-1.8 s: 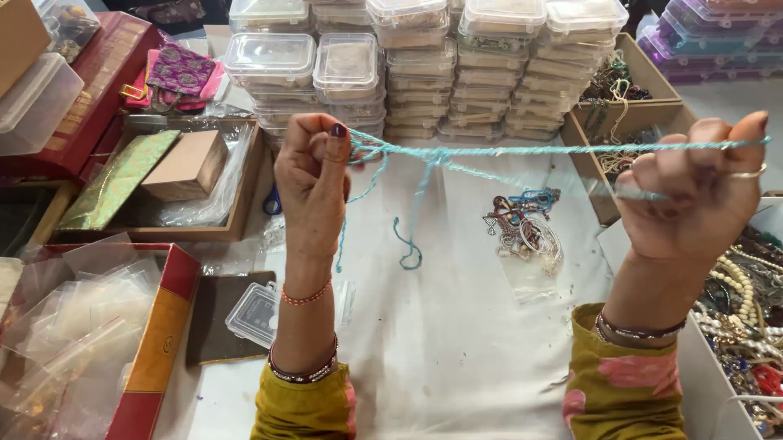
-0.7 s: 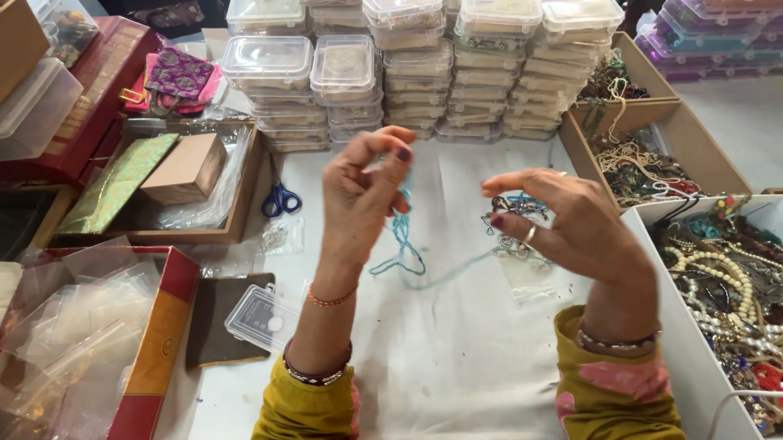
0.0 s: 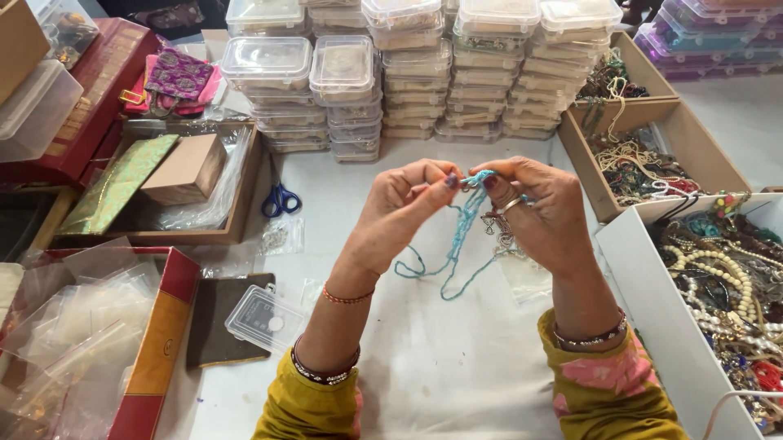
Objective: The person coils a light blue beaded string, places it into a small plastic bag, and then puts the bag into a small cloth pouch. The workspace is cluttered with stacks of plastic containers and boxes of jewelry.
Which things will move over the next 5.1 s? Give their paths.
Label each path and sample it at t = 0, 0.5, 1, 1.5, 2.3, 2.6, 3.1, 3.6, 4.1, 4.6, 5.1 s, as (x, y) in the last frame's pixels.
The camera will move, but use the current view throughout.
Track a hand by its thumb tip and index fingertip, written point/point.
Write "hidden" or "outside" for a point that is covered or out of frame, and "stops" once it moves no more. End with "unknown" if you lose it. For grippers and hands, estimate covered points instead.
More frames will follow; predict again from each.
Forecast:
light blue beaded string: (467, 208) (471, 190) (513, 199) (464, 195) (419, 139) (424, 140) (469, 189) (438, 212) (431, 239) (462, 216) (468, 209)
left hand: (450, 184)/(454, 191) (378, 147)/(387, 159) (442, 172)/(442, 165) (427, 164)/(436, 171) (265, 128)/(288, 130) (268, 123)/(286, 124) (268, 132)/(269, 151) (234, 129)/(239, 150) (446, 166)/(444, 174) (446, 186)/(440, 173) (444, 177)/(437, 158)
right hand: (483, 179)/(477, 171) (572, 145)/(551, 143) (559, 176)/(525, 131) (530, 164)/(519, 160) (583, 126)/(581, 113) (637, 110)/(641, 100) (753, 106)/(735, 104) (683, 116)/(685, 118) (453, 233)/(448, 190) (507, 180)/(489, 179) (531, 165)/(512, 178)

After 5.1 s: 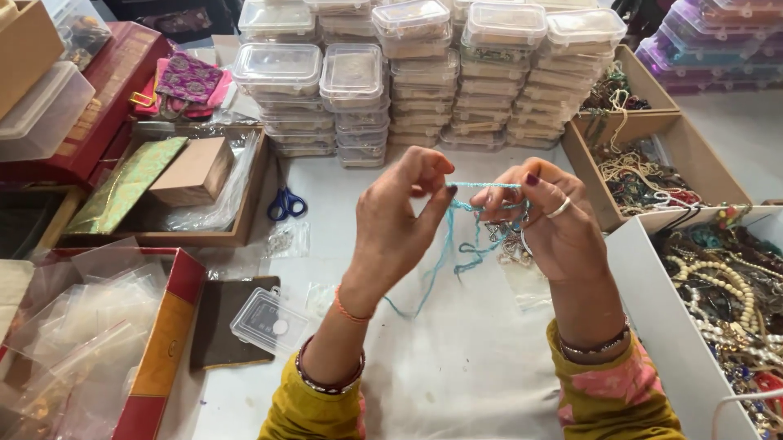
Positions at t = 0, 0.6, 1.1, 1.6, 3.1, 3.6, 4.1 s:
light blue beaded string: (471, 218) (471, 231) (487, 236) (492, 236) (464, 212) (506, 189) (421, 250)
left hand: (448, 186)/(442, 167) (417, 173)/(428, 171) (398, 239)/(453, 208) (421, 242)/(446, 232) (347, 155)/(366, 168) (390, 200)/(380, 196) (411, 181)/(432, 182)
right hand: (534, 176)/(515, 188) (511, 201)/(508, 188) (511, 212)/(518, 199) (559, 191)/(560, 187) (620, 147)/(633, 151) (662, 143)/(674, 146) (520, 183)/(540, 167)

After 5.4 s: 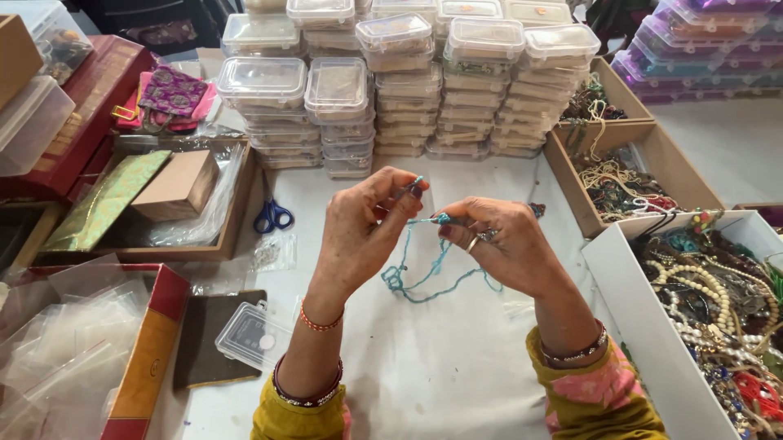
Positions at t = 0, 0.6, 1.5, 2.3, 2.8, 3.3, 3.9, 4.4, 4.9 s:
light blue beaded string: (431, 251) (443, 243) (451, 256) (468, 223) (462, 243) (434, 219) (442, 226) (441, 218) (442, 218)
left hand: (420, 192)/(421, 186) (398, 181)/(414, 175) (457, 222)/(460, 210) (435, 195)/(438, 200) (456, 219)/(452, 218) (410, 175)/(417, 180) (439, 204)/(434, 189) (433, 193)/(428, 177) (438, 203)/(439, 180)
right hand: (442, 230)/(442, 217) (458, 223)/(452, 212) (469, 216)/(463, 203) (514, 194)/(496, 192) (483, 195)/(481, 195) (481, 204)/(470, 202) (479, 203)/(483, 187) (467, 203)/(454, 190) (445, 215)/(444, 195)

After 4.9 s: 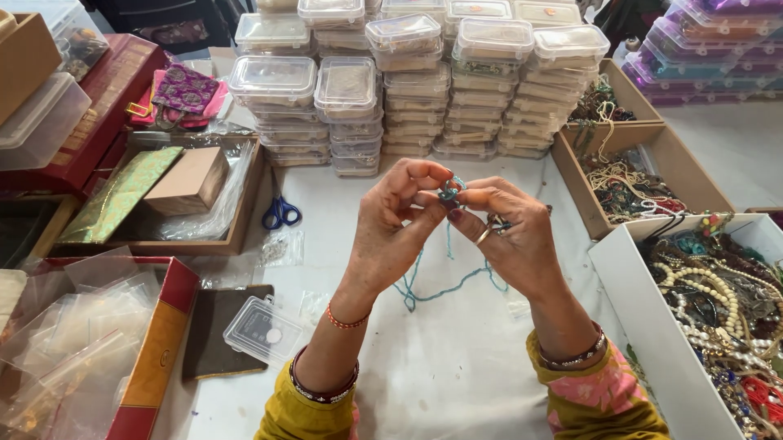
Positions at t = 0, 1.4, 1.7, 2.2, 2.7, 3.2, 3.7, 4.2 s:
light blue beaded string: (448, 218) (442, 222) (450, 228) (442, 211) (440, 227) (424, 239) (431, 254) (469, 254)
left hand: (444, 203)/(446, 180) (436, 191)/(442, 188) (448, 203)/(454, 198) (417, 172)/(420, 178) (427, 180)/(431, 183) (419, 177)/(428, 181) (415, 182)/(416, 166) (254, 140)/(218, 128)
right hand: (451, 215)/(451, 195) (475, 234)/(466, 224) (463, 216)/(466, 192) (522, 195)/(510, 192) (472, 232)/(474, 214) (452, 227)/(450, 210) (503, 188)/(497, 182) (732, 141)/(711, 151)

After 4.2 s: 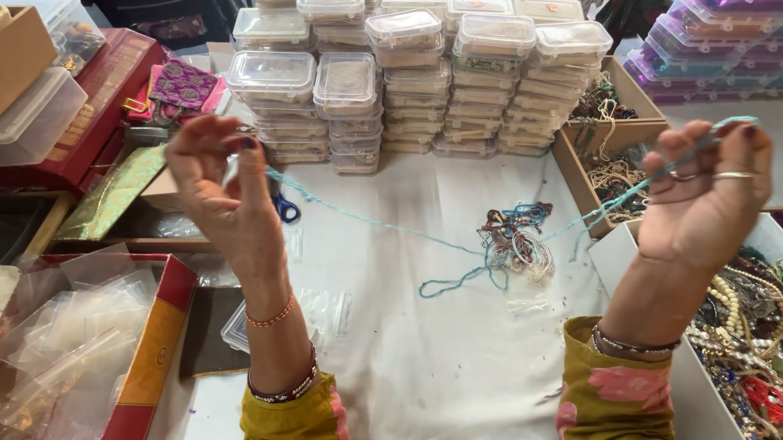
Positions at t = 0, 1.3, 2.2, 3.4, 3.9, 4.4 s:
light blue beaded string: (471, 254) (500, 233) (465, 266) (529, 192) (565, 187) (616, 238)
left hand: (256, 138)/(220, 126) (451, 231)/(464, 214) (476, 230)/(475, 159) (348, 211)/(351, 204) (324, 192)/(329, 187) (350, 188)/(338, 150)
right hand: (737, 142)/(716, 151) outside/(773, 181) (489, 216)/(496, 201) outside unknown

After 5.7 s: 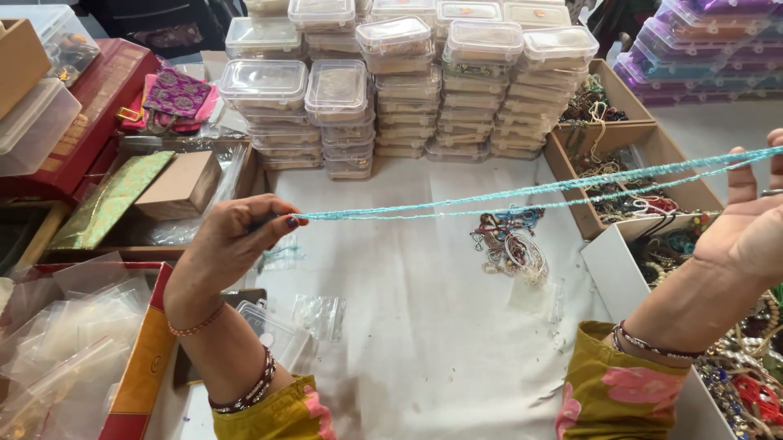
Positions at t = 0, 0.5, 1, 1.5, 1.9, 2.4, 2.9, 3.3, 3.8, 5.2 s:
light blue beaded string: (514, 197) (315, 237) (343, 240) (363, 257) (397, 276) (493, 202) (485, 252) (488, 247) (483, 231) (372, 221)
tangled bunch of multicolored bead strings: (509, 241) (509, 241) (513, 216) (519, 220) stops
left hand: (296, 219)/(300, 221) (244, 173)/(259, 181) (319, 185)/(317, 195) (359, 194)/(351, 198) (398, 214)/(385, 222) (413, 221)/(393, 233) (451, 224)/(456, 208) (461, 217)/(467, 220) (454, 215)/(462, 241) (343, 149)/(363, 144)

